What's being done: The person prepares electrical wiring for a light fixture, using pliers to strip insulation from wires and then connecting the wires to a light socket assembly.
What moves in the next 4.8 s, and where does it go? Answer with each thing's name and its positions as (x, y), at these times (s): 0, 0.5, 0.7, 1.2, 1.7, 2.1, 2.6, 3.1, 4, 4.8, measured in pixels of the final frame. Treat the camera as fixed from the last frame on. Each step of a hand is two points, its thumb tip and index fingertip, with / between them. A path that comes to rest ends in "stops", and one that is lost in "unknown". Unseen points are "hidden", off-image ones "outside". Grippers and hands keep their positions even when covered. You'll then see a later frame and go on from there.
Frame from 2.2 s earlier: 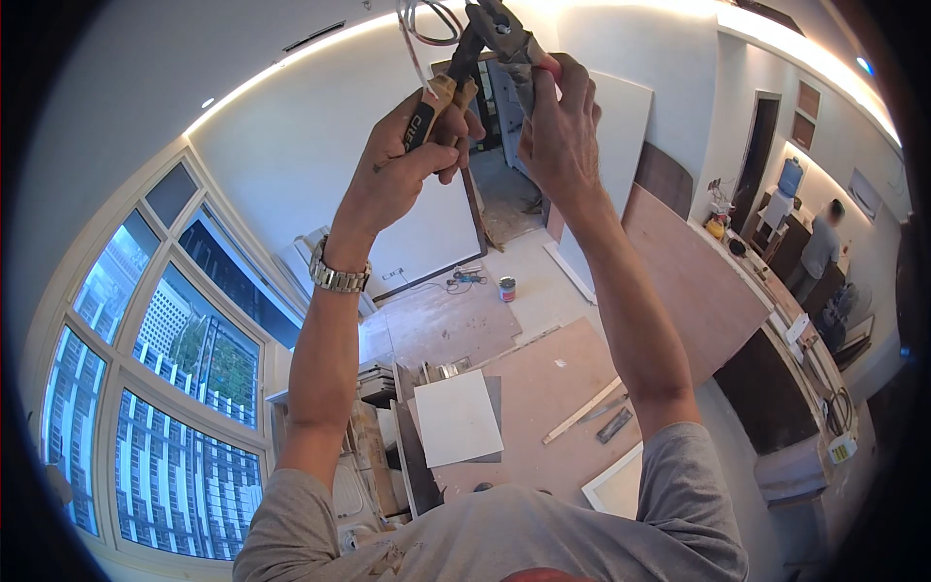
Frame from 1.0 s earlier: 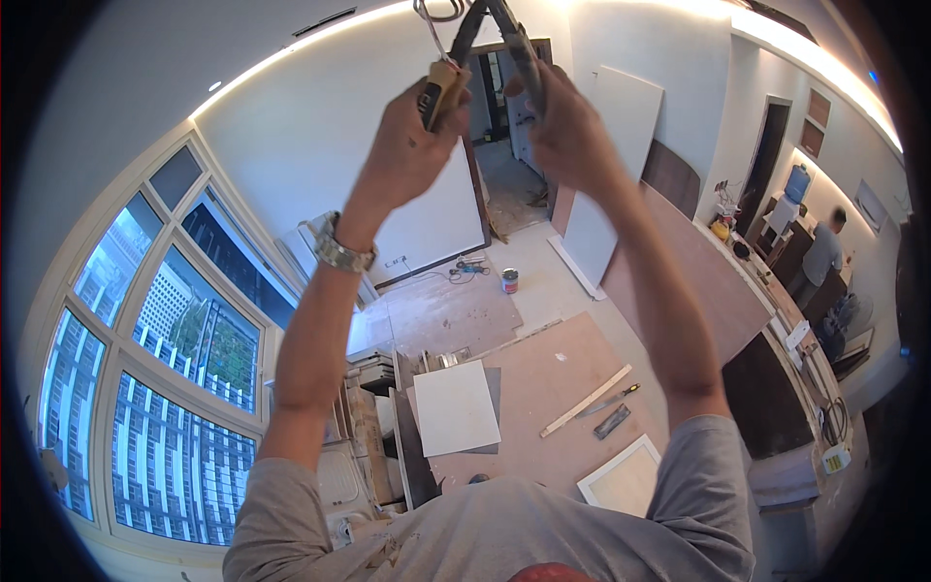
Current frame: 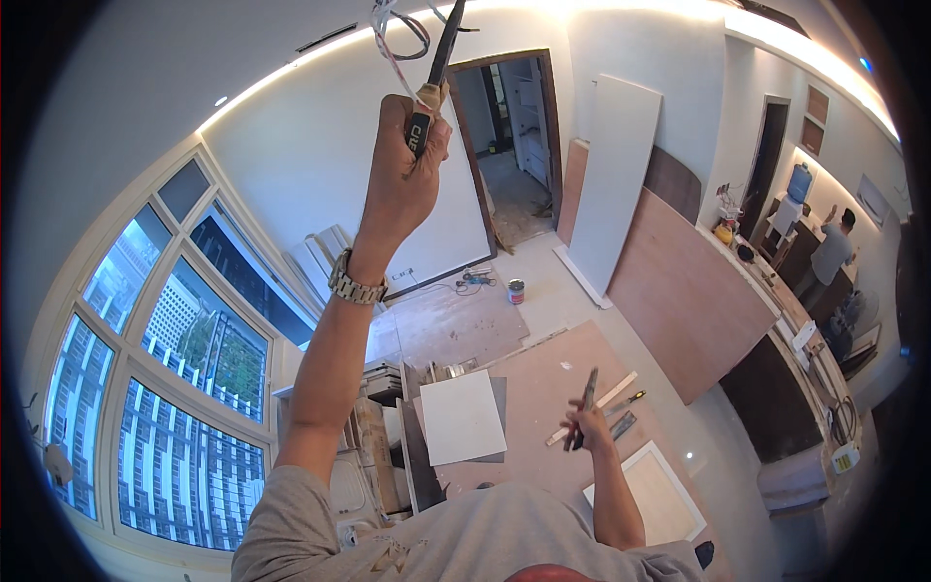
yellow and black long-nose pliers: (432, 93) (430, 93) (436, 91) (444, 98) (438, 98) (427, 103) (426, 106) (389, 93) (455, 191) (486, 471)
red-handled combination pliers: (582, 407) (586, 483) (586, 480) (592, 296) (533, 84) (499, 64) (488, 59) (558, 174) (587, 463) (592, 484)
left hand: (445, 121)/(429, 118) (441, 125)/(425, 124) (455, 124)/(437, 126) (463, 132)/(439, 131) (452, 134)/(433, 124) (441, 143)/(434, 120) (440, 148)/(451, 137) (384, 123)/(383, 112) (476, 224)/(484, 217) (488, 471)/(485, 473)
right hand: (570, 416)/(572, 402) (578, 479)/(577, 480) (578, 475)/(575, 477) (587, 336)/(588, 305) (542, 142)/(544, 97) (516, 114)/(507, 75) (502, 105)/(493, 70) (540, 200)/(534, 170) (578, 463)/(578, 459) (582, 501)/(580, 504)

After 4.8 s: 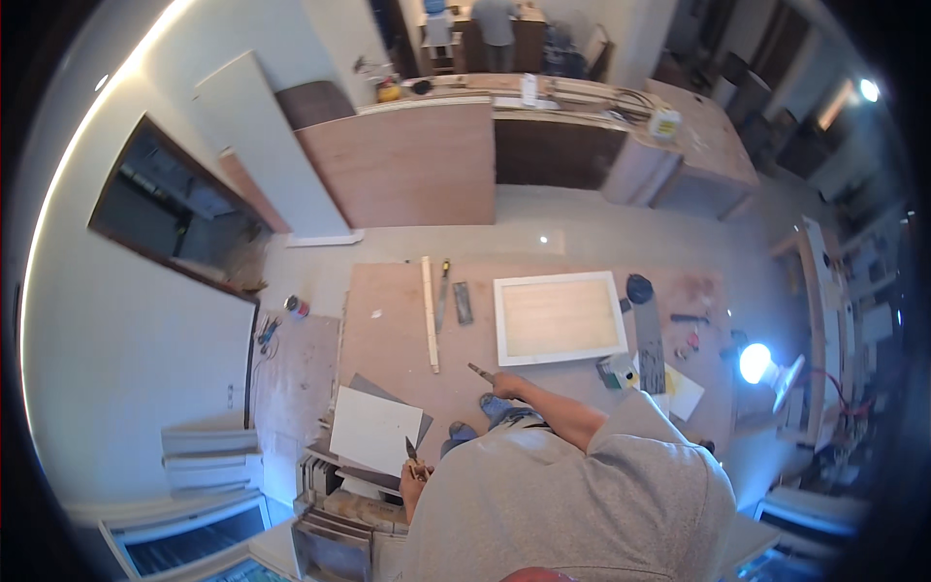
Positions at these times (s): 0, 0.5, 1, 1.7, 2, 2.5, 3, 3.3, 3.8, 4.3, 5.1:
yellow and black long-nose pliers: (416, 464) (408, 413) (440, 404) (549, 358) (576, 349) (611, 333) (567, 352) (567, 367) (564, 375) (507, 393) (460, 481)
red-handled combination pliers: (484, 374) (534, 399) (558, 470) (611, 462) (634, 462) (675, 475) (658, 474) (649, 465) (650, 453) (583, 430) (509, 396)
left hand: (416, 463)/(419, 465) (402, 409)/(407, 416) (443, 399)/(436, 406) (548, 372)/(553, 363) (580, 365)/(583, 348) (608, 353)/(606, 338) (565, 349)/(565, 361) (561, 363)/(562, 376) (559, 365)/(554, 386) (510, 387)/(506, 401) (465, 482)/(466, 487)
right hand: (495, 391)/(499, 393) (531, 412)/(531, 411) (540, 470)/(540, 475) (598, 463)/(600, 461) (618, 463)/(622, 458) (660, 472)/(664, 473) (644, 472)/(647, 473) (637, 467)/(639, 463) (636, 456)/(635, 454) (572, 434)/(573, 444) (515, 412)/(516, 403)

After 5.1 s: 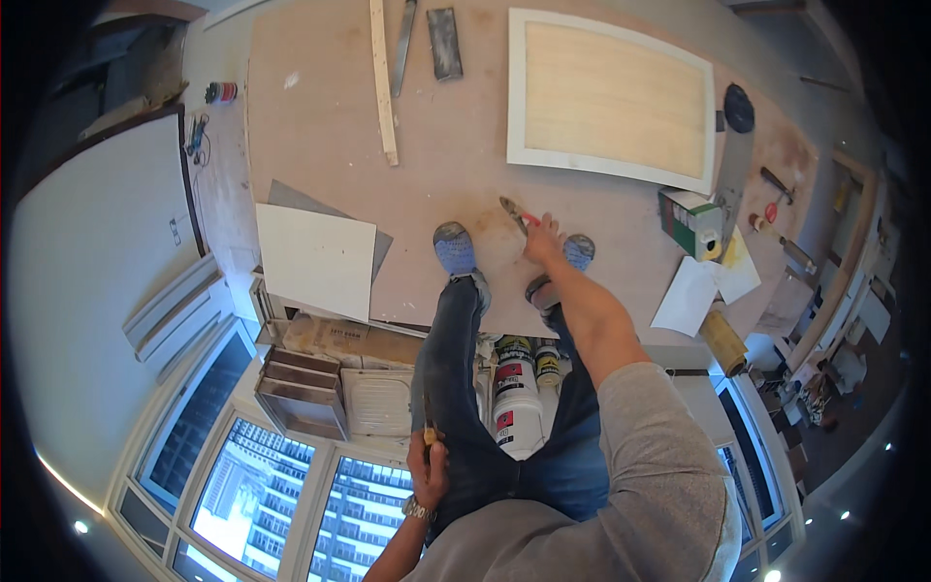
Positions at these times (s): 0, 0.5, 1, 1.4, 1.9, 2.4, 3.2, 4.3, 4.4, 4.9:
yellow and black long-nose pliers: (429, 432) (417, 422) (522, 391) (698, 447) (709, 475) (765, 569) hidden hidden hidden hidden
red-handled combination pliers: (521, 218) (536, 202) stops
left hand: (436, 445)/(439, 439) (424, 435)/(429, 427) (517, 422)/(513, 397) outside unknown
right hand: (527, 247)/(531, 228) (524, 249)/(527, 237) (500, 410)/(475, 393) (693, 451)/(678, 442) (702, 478)/(695, 472) (759, 574)/(756, 569) unknown

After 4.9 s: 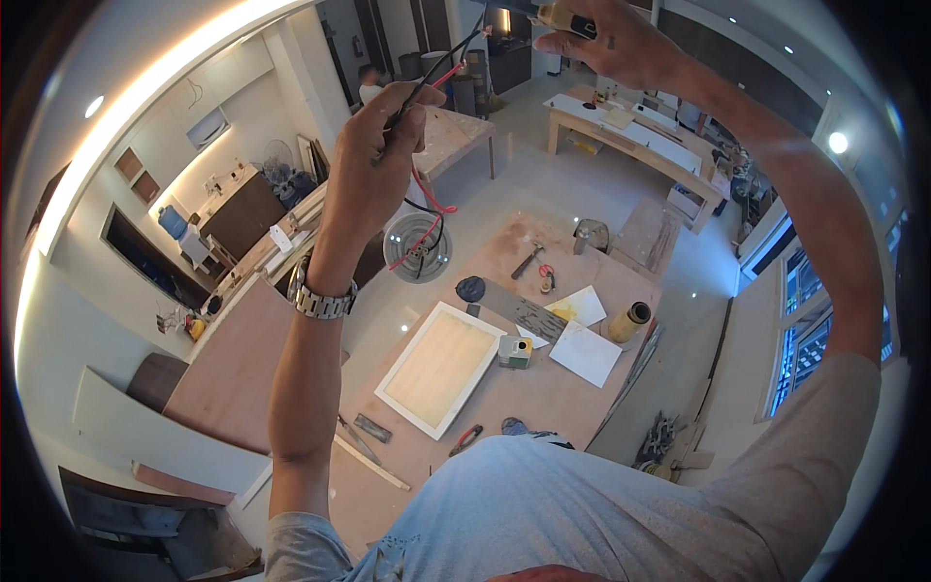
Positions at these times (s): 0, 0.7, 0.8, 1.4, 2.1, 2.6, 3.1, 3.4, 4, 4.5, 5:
yellow and black long-nose pliers: (550, 15) (534, 21) (548, 16) (583, 12) (581, 34) (592, 16) (560, 30) (599, 15) (589, 46) stops
light socket with bulb and red and black wires: (417, 247) (421, 245) (418, 250) (413, 245) (426, 230) (428, 250) (423, 233) (442, 246) (440, 251) (446, 249) (438, 260)
left hand: (423, 109)/(435, 103) (418, 109)/(431, 102) (420, 110)/(433, 101) (415, 107)/(428, 97) (409, 48)/(433, 83) (410, 72)/(432, 110) (401, 53)/(423, 92) (411, 58)/(427, 95) (385, 97)/(410, 126) (384, 107)/(409, 128) (382, 114)/(403, 137)
right hand: (540, 45)/(557, 39) (542, 49)/(545, 47) (551, 48)/(556, 36) (586, 42)/(590, 24) (634, 5)/(652, 96) (585, 45)/(618, 34) (617, 13)/(610, 99) (594, 52)/(621, 34) (586, 75)/(585, 73) (583, 78)/(595, 100) (581, 74)/(586, 76)

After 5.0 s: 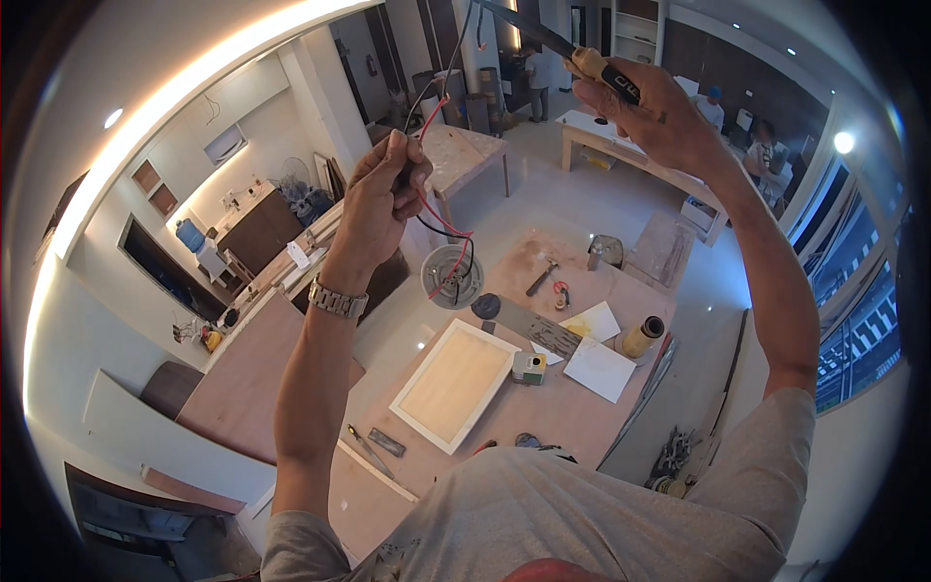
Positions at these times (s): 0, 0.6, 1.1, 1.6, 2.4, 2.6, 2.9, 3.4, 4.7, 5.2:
yellow and black long-nose pliers: (583, 61) (578, 85) (524, 99) (502, 91) (505, 92) (514, 98) (502, 101) (517, 90) (553, 111) (534, 123)
light socket with bulb and red and black wires: (451, 275) (437, 272) (478, 289) (456, 286) (439, 289) (434, 290) (425, 288) (436, 291) (426, 298) (461, 263)
left hand: (394, 137)/(414, 159) (387, 145)/(406, 167) (406, 162)/(419, 184) (398, 165)/(413, 189) (381, 159)/(401, 190) (384, 156)/(403, 187) (366, 151)/(385, 182) (398, 123)/(412, 168) (390, 160)/(409, 201) (380, 135)/(399, 167)
right hand: (576, 94)/(584, 94) (577, 111)/(592, 99) (521, 132)/(541, 118) (500, 127)/(521, 119) (510, 121)/(517, 112) (517, 137)/(525, 126) (484, 144)/(508, 132) (499, 121)/(511, 111) (539, 145)/(559, 131) (533, 134)/(554, 173)

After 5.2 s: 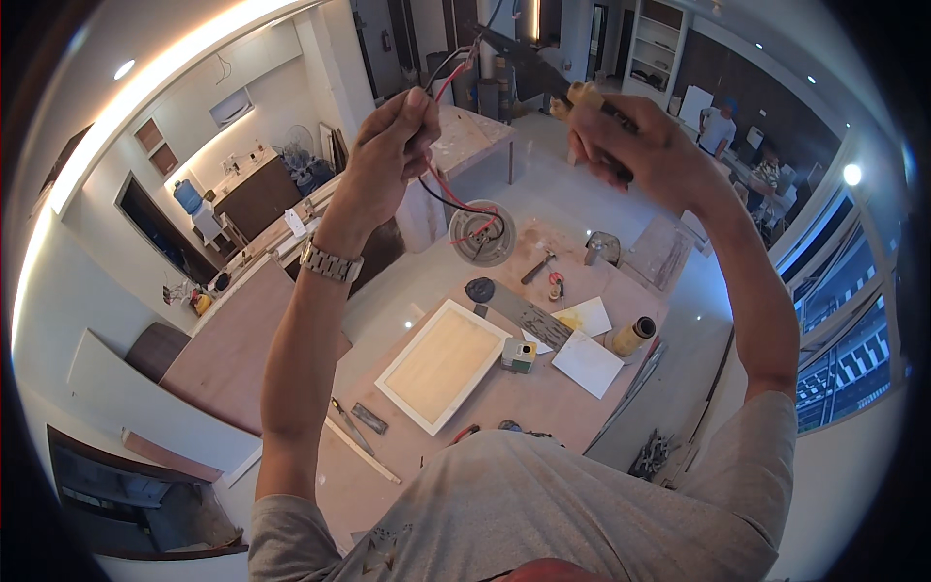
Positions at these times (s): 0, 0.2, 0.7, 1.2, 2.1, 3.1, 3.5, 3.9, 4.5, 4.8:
yellow and black long-nose pliers: (575, 102) (579, 90) (568, 103) (592, 99) (618, 135) (408, 332) (370, 325) (377, 335) (385, 351) (387, 351)
light socket with bulb and red and black wires: (482, 233) (456, 249) (455, 244) (439, 251) (426, 309) (375, 406) (369, 417) (368, 422) (407, 417) (416, 417)
left hand: (413, 95)/(428, 130) (407, 111)/(422, 142) (408, 96)/(425, 125) (401, 64)/(421, 89) (399, 232)/(405, 253) (334, 378)/(355, 393) (333, 396)/(354, 409) (353, 393)/(359, 390) (373, 385)/(382, 384) (374, 379)/(383, 379)
right hand: (575, 112)/(586, 154) (566, 121)/(593, 109) (578, 116)/(585, 157) (585, 128)/(610, 109) (614, 152)/(608, 177) (402, 354)/(399, 354) (359, 347)/(372, 345) (373, 354)/(383, 361) (392, 362)/(390, 373) (391, 362)/(392, 375)

